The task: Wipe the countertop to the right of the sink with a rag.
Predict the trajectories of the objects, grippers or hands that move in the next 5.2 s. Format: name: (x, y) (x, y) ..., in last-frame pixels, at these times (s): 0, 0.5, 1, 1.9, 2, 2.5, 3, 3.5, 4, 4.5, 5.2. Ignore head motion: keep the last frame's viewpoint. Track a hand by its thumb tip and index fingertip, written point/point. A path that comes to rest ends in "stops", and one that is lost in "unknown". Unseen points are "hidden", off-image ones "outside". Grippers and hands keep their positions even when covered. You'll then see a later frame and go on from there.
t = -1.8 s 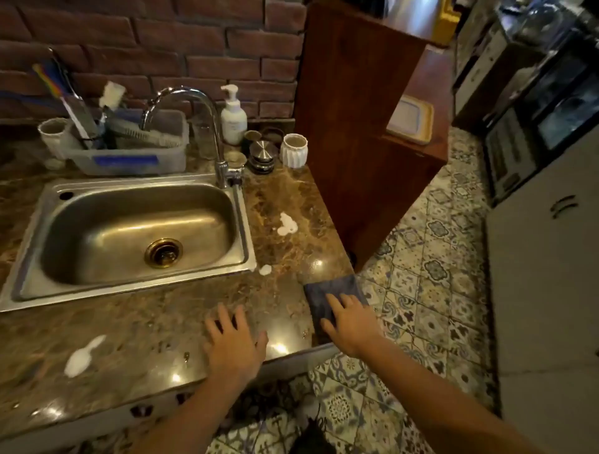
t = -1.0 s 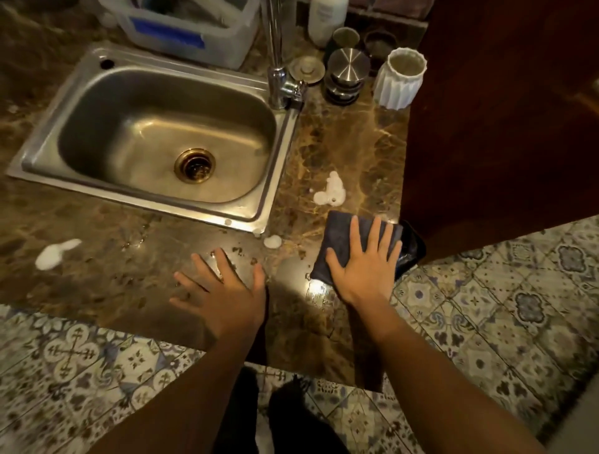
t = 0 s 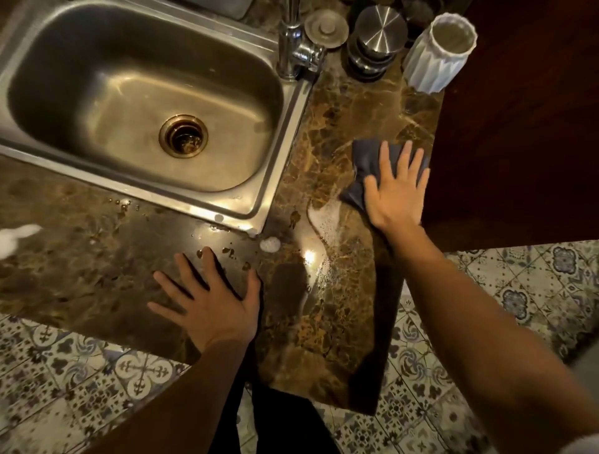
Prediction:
dark blue-grey rag: (384, 176) (306, 239) (347, 182) (342, 185) (364, 159) (311, 181) (320, 123) (301, 170) (309, 140) (286, 191) (375, 212)
left hand: (250, 272)/(205, 255) (250, 272)/(204, 253) (250, 273)/(204, 254) (251, 273)/(205, 255) (251, 274)/(204, 256) (250, 273)/(203, 254) (250, 272)/(204, 254) (250, 272)/(204, 254) (251, 272)/(204, 253) (250, 271)/(204, 253) (238, 276)/(205, 253)
right hand: (370, 176)/(388, 148) (298, 259)/(291, 219) (309, 184)/(338, 153) (315, 202)/(310, 172) (333, 160)/(340, 131) (276, 193)/(279, 160) (285, 119)/(290, 93) (264, 173)/(271, 142) (278, 137)/(276, 116) (257, 201)/(243, 181) (339, 199)/(353, 170)

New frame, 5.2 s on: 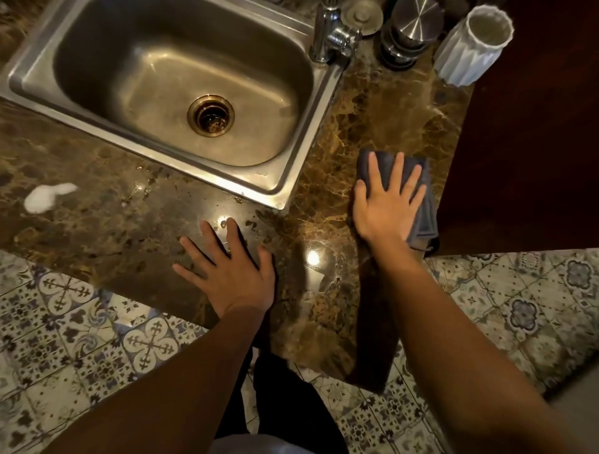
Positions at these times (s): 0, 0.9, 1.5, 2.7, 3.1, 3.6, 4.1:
dark blue-grey rag: (396, 197) (364, 221) (355, 199) (406, 130) (424, 128) (366, 105) (326, 155)
right hand: (361, 181)/(377, 154) (331, 245)/(321, 215) (317, 208)/(318, 177) (377, 109)/(400, 91) (399, 113)/(420, 94) (333, 89)/(352, 68) (302, 179)/(289, 162)

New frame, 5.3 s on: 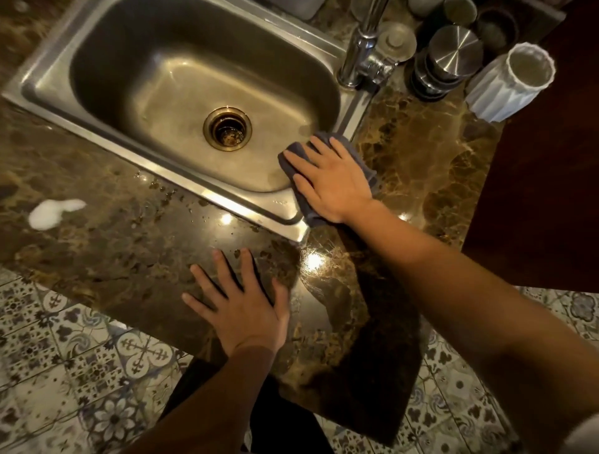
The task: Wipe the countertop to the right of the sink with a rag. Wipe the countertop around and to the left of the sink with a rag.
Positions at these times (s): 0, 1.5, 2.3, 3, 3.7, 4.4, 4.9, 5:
dark blue-grey rag: (327, 176) (256, 214) (357, 301) (372, 369) (379, 381) (363, 335) (273, 275) (297, 259)
left hand: (274, 282)/(241, 254) (274, 285)/(244, 255) (208, 270)/(189, 225) (201, 263)/(188, 226) stops
right hand: (298, 177)/(292, 158) (225, 208)/(222, 176) (322, 262)/(370, 251) (350, 336)/(398, 326) (353, 361)/(386, 335) (333, 315)/(365, 289) (238, 277)/(261, 237) (268, 251)/(292, 217)

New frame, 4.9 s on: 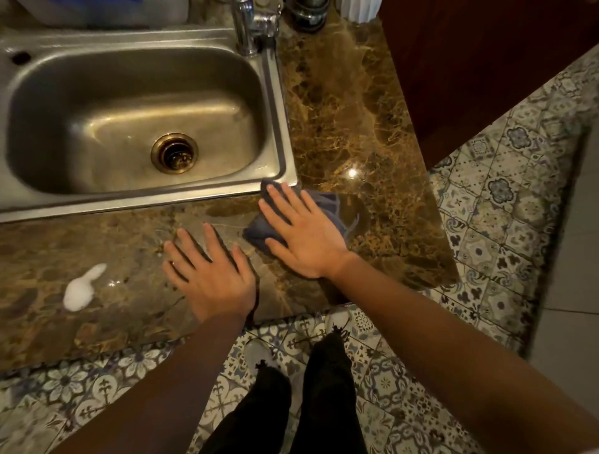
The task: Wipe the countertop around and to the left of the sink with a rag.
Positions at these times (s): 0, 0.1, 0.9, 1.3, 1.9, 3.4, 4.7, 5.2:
dark blue-grey rag: (295, 220) (304, 199) (278, 172) (244, 194) (305, 243) (147, 255) (140, 240) (97, 230)
left hand: (231, 248)/(202, 230) (230, 248)/(202, 231) (233, 249)/(202, 229) (230, 251)/(201, 232) (211, 256)/(198, 233) outside stops
right hand: (270, 238)/(266, 200) (279, 206)/(279, 171) (251, 171)/(254, 143) (211, 204)/(218, 170) (267, 241)/(290, 214) (109, 265)/(132, 225) (118, 248)/(116, 219) (109, 208)/(97, 206)

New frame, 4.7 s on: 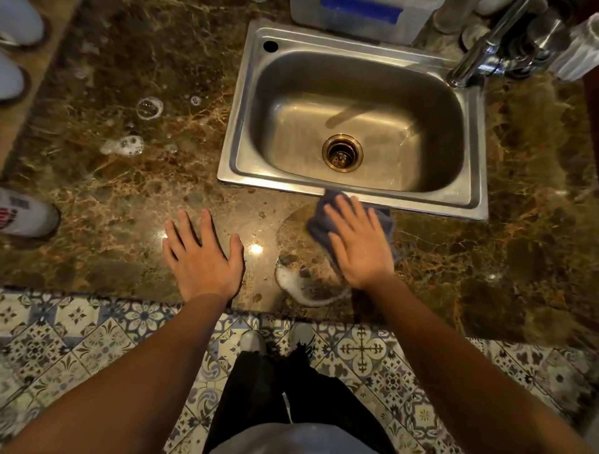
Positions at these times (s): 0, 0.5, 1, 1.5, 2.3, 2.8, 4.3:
dark blue-grey rag: (350, 231) (332, 215) (330, 268) (366, 270) (239, 247) (302, 231) (447, 215)
left hand: (231, 236)/(200, 215) (231, 235)/(201, 214) (232, 235)/(202, 215) (231, 236)/(202, 214) (167, 228)/(153, 196) (164, 227)/(154, 197) (271, 207)/(225, 188)
right hand: (332, 233)/(328, 206) (355, 201)/(334, 194) (303, 275)/(301, 243) (343, 265)/(359, 242) (208, 242)/(236, 215) (283, 225)/(302, 198) (426, 200)/(428, 185)

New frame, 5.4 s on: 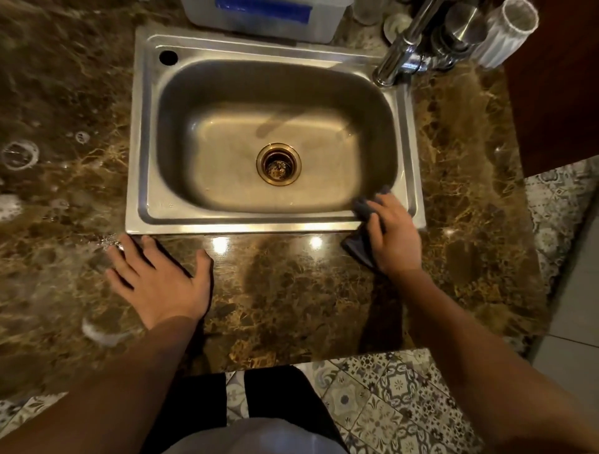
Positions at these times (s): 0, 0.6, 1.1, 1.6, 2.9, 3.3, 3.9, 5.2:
dark blue-grey rag: (373, 232) (271, 243) (239, 241) (166, 215) (172, 242) (99, 324) (176, 317) outside
left hand: (196, 251)/(138, 241) (197, 251)/(138, 242) (177, 258)/(142, 243) (173, 274)/(123, 256) (51, 297)/(70, 276) (6, 324)/outside outside outside
right hand: (373, 214)/(369, 204) (246, 232)/(253, 215) (224, 236)/(216, 217) (132, 213)/(133, 180) (139, 263)/(140, 222) (52, 343)/(64, 297) (140, 327)/(155, 284) outside

